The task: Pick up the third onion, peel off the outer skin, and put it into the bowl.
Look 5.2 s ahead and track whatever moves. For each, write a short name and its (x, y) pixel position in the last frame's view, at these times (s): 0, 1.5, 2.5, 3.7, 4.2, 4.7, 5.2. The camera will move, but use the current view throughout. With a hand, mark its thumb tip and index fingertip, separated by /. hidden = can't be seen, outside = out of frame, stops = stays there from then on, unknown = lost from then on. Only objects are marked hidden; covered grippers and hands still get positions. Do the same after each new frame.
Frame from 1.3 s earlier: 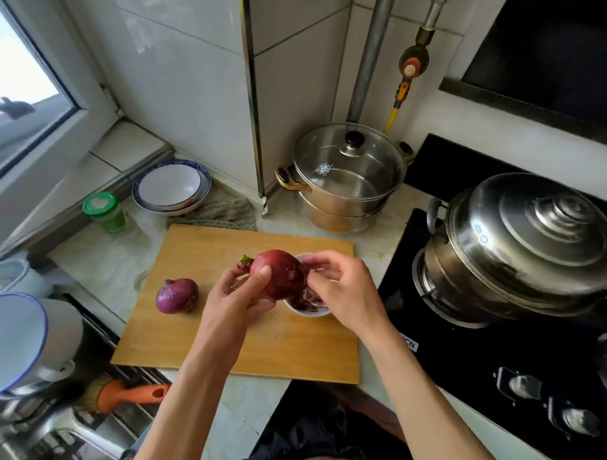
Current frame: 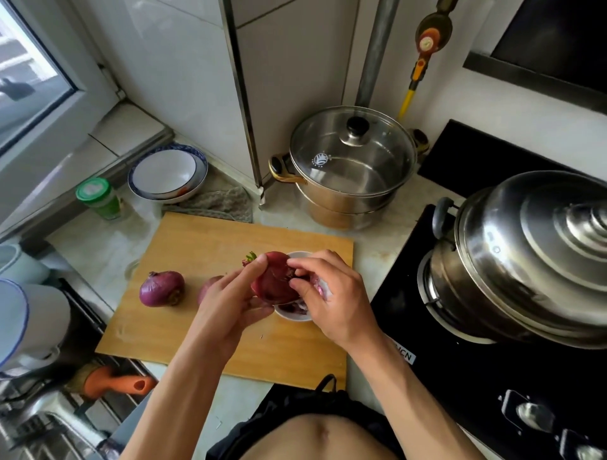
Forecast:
red onion with green sprout: (275, 278) (278, 276) (271, 263) (266, 288) (272, 284) (277, 280) (260, 259)
left hand: (263, 256)/(277, 265) (270, 253)/(280, 264) (262, 253)/(281, 251) (270, 247)/(287, 287) (278, 242)/(292, 279) (278, 244)/(290, 273) (248, 238)/(268, 247)
right hand: (295, 277)/(292, 257) (297, 275)/(294, 257) (292, 276)/(298, 261) (278, 285)/(272, 257) (286, 282)/(275, 251) (295, 281)/(289, 266) (314, 274)/(309, 269)

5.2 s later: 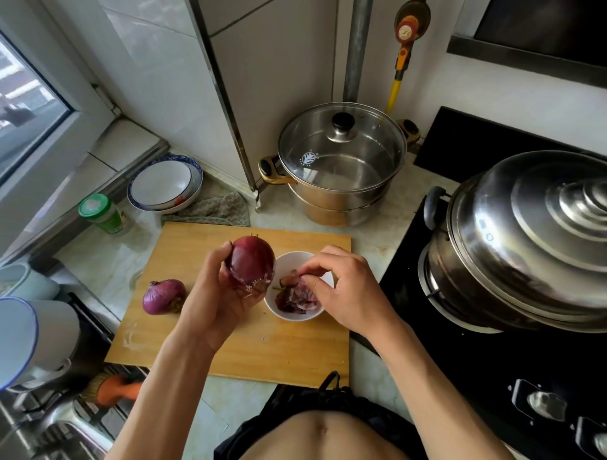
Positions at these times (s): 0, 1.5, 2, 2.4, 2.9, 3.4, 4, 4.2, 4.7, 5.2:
red onion with green sprout: (250, 263) (288, 268) (285, 271) (295, 272) (293, 270) (287, 276) (284, 287) (286, 289) (284, 280) (282, 273)
left hand: (236, 242)/(259, 250) (272, 261)/(304, 267) (280, 264)/(286, 259) (294, 285)/(288, 249) (297, 277)/(293, 252) (277, 266)/(299, 269) (278, 262)/(297, 276) (281, 265)/(299, 276) (278, 258)/(294, 271) (280, 253)/(294, 264)
right hand: (304, 274)/(299, 269) (284, 281)/(292, 253) (282, 292)/(297, 242) (308, 266)/(307, 243) (306, 269)/(306, 238) (293, 279)/(288, 262) (293, 280)/(286, 265) (294, 283)/(288, 271) (300, 286)/(287, 256) (298, 281)/(282, 254)

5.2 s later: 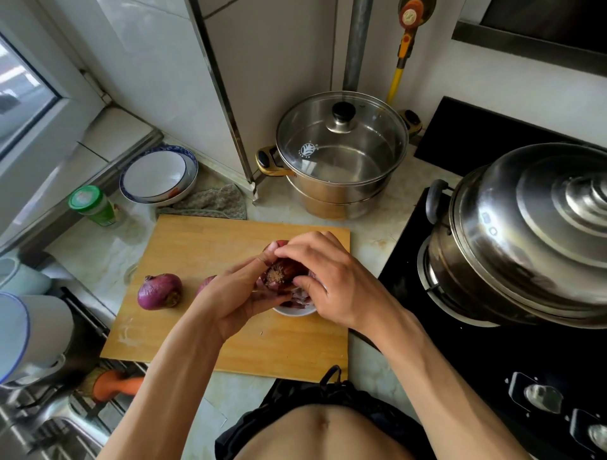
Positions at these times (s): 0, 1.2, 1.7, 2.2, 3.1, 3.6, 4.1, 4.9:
red onion with green sprout: (281, 268) (276, 279) (277, 279) (280, 284) (276, 284) (272, 281) (256, 268) (259, 276)
left hand: (279, 248)/(292, 258) (274, 255)/(290, 266) (275, 255)/(290, 264) (279, 263)/(292, 269) (273, 267)/(286, 273) (265, 266)/(280, 276) (244, 267)/(265, 265) (266, 284)/(266, 261)
right hand: (297, 277)/(281, 248) (294, 285)/(284, 272) (295, 287)/(281, 265) (297, 292)/(288, 274) (293, 293)/(281, 276) (297, 290)/(293, 287) (306, 289)/(303, 283) (286, 278)/(284, 253)

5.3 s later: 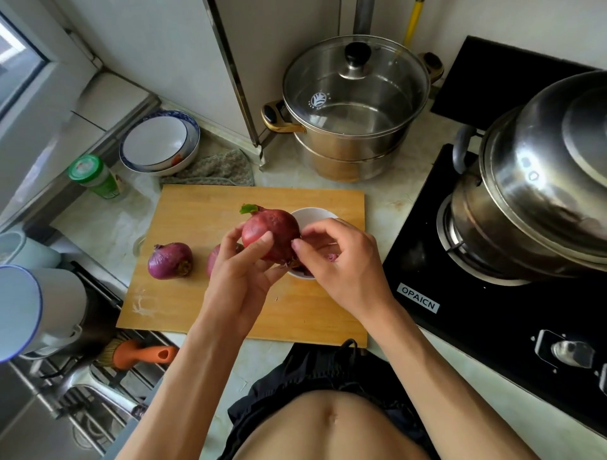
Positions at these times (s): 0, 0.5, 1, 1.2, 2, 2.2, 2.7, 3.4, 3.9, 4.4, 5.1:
red onion with green sprout: (270, 234) (264, 234) (269, 238) (268, 239) (279, 231) (279, 232) (271, 240) (252, 245) (255, 245) (256, 245) (266, 239)
left hand: (272, 236)/(262, 220) (274, 243)/(247, 223) (278, 242)/(250, 227) (279, 243)/(249, 228) (297, 236)/(263, 216) (297, 238)/(260, 215) (283, 244)/(255, 229) (239, 245)/(249, 233) (244, 246)/(262, 238) (245, 244)/(253, 232) (249, 210)/(282, 224)
right hand: (297, 241)/(303, 236) (288, 254)/(295, 241) (295, 255)/(296, 249) (294, 254)/(298, 256) (305, 242)/(306, 244) (308, 242)/(313, 252) (294, 249)/(308, 258) (300, 253)/(294, 261) (321, 241)/(322, 249) (324, 233)/(313, 236) (274, 235)/(254, 204)

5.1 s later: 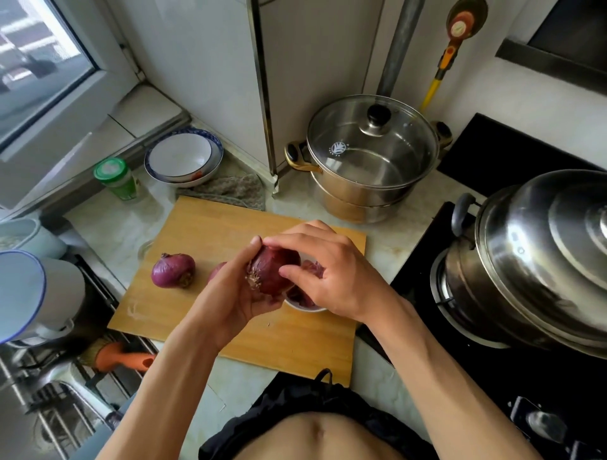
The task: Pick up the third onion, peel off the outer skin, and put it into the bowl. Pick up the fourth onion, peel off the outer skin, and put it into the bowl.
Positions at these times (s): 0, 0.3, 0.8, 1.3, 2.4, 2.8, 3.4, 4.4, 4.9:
red onion with green sprout: (273, 268) (275, 266) (277, 248) (275, 255) (287, 268) (297, 257) (286, 267) (222, 233) (213, 238)
large red onion with dry brown top: (216, 272) (216, 272) (216, 272) (216, 272) (216, 272) (216, 272) (216, 272) (216, 272) (218, 284)
left hand: (263, 239)/(289, 256) (271, 236)/(290, 260) (270, 240)/(283, 239) (254, 235)/(286, 242) (284, 249)/(307, 254) (295, 245)/(300, 241) (270, 252)/(288, 255) (225, 251)/(221, 215) (228, 294)/(212, 260)
right hand: (282, 267)/(269, 236) (288, 259)/(280, 246) (286, 258)/(295, 232) (287, 272)/(299, 234) (296, 273)/(300, 238) (309, 271)/(316, 227) (297, 264)/(297, 237) (258, 274)/(258, 272) (247, 288)/(238, 291)

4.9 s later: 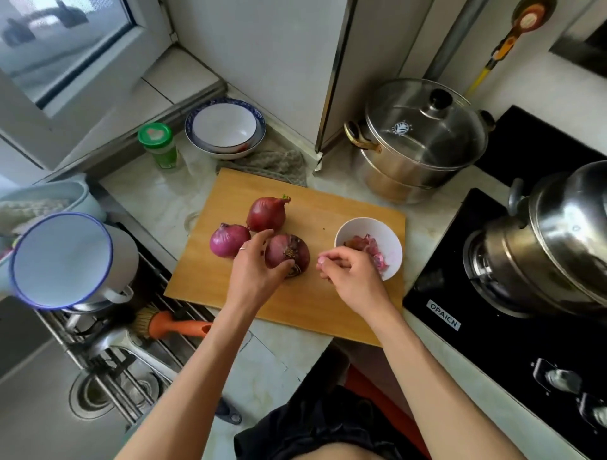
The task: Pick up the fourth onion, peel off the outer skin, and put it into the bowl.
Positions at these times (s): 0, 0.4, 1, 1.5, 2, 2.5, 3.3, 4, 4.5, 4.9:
large red onion with dry brown top: (287, 255) (293, 255) (375, 235) (393, 239) (396, 224) (382, 243) (378, 249) (354, 244) (364, 244) (383, 242)
left hand: (292, 265)/(273, 232) (314, 271)/(285, 239) (376, 256)/(348, 216) (397, 224)/(375, 215) (376, 211)/(386, 214) (375, 242)/(361, 223) (371, 247)/(358, 234) (345, 236)/(339, 234) (352, 238)/(358, 237) (365, 234)/(373, 237)
right hand: (320, 259)/(315, 260) (348, 259)/(341, 260) (386, 227)/(383, 222) (420, 222)/(408, 206) (414, 227)/(408, 211) (397, 240)/(393, 223) (397, 246)/(406, 242) (402, 242)/(409, 240) (389, 238)/(387, 236) (377, 263)/(383, 228)

